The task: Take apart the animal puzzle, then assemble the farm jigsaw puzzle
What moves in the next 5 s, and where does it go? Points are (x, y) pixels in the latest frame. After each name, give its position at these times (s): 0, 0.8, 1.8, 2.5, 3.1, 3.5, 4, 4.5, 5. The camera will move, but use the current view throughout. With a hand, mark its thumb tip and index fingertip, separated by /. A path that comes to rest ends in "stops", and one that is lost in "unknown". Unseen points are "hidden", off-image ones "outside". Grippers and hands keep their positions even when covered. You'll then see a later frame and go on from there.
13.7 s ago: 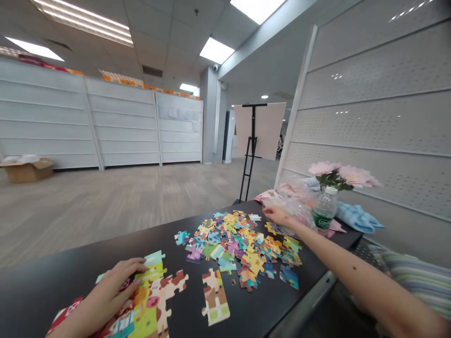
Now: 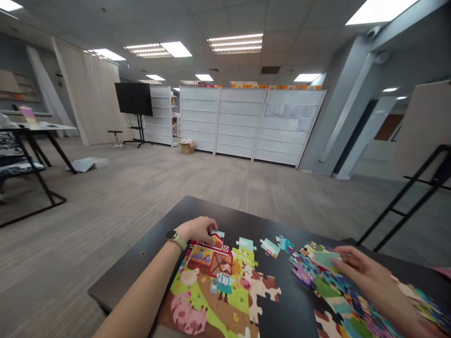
pale green and blue jigsaw piece: (326, 260) (231, 234) (249, 246) stops
jigsaw piece with white fence pattern: hidden hidden hidden hidden (314, 286) (316, 280) (319, 269) (326, 264) (322, 262)
left hand: (213, 246)/(216, 234) (211, 244)/(216, 237) (229, 248)/(229, 244) (215, 268)/(228, 243) (221, 271)/(231, 244) (221, 270)/(231, 244) (225, 266)/(232, 243) (272, 260)/(277, 247) (277, 261)/(278, 255)
right hand: (333, 259)/(333, 257) (237, 237)/(231, 232) (265, 228)/(259, 228) (323, 281)/(316, 256) (347, 270)/(349, 285) (323, 294)/(313, 272) (329, 266)/(314, 253) (343, 265)/(326, 251) (334, 266)/(327, 254)

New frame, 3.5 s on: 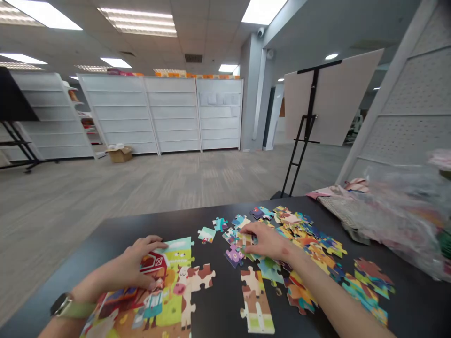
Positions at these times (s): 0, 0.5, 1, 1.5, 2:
jigsaw piece with white fence pattern: (243, 240) (245, 230) (250, 223) (246, 224) (240, 231)
left hand: (154, 285)/(168, 249) (158, 278)/(168, 247) (208, 244)/(212, 229) (210, 242)/(212, 236) (199, 287)/(206, 234)
right hand: (246, 250)/(240, 236) (249, 225)/(240, 219) (258, 219)/(248, 213) (251, 223)/(247, 216) (243, 233)/(238, 218)

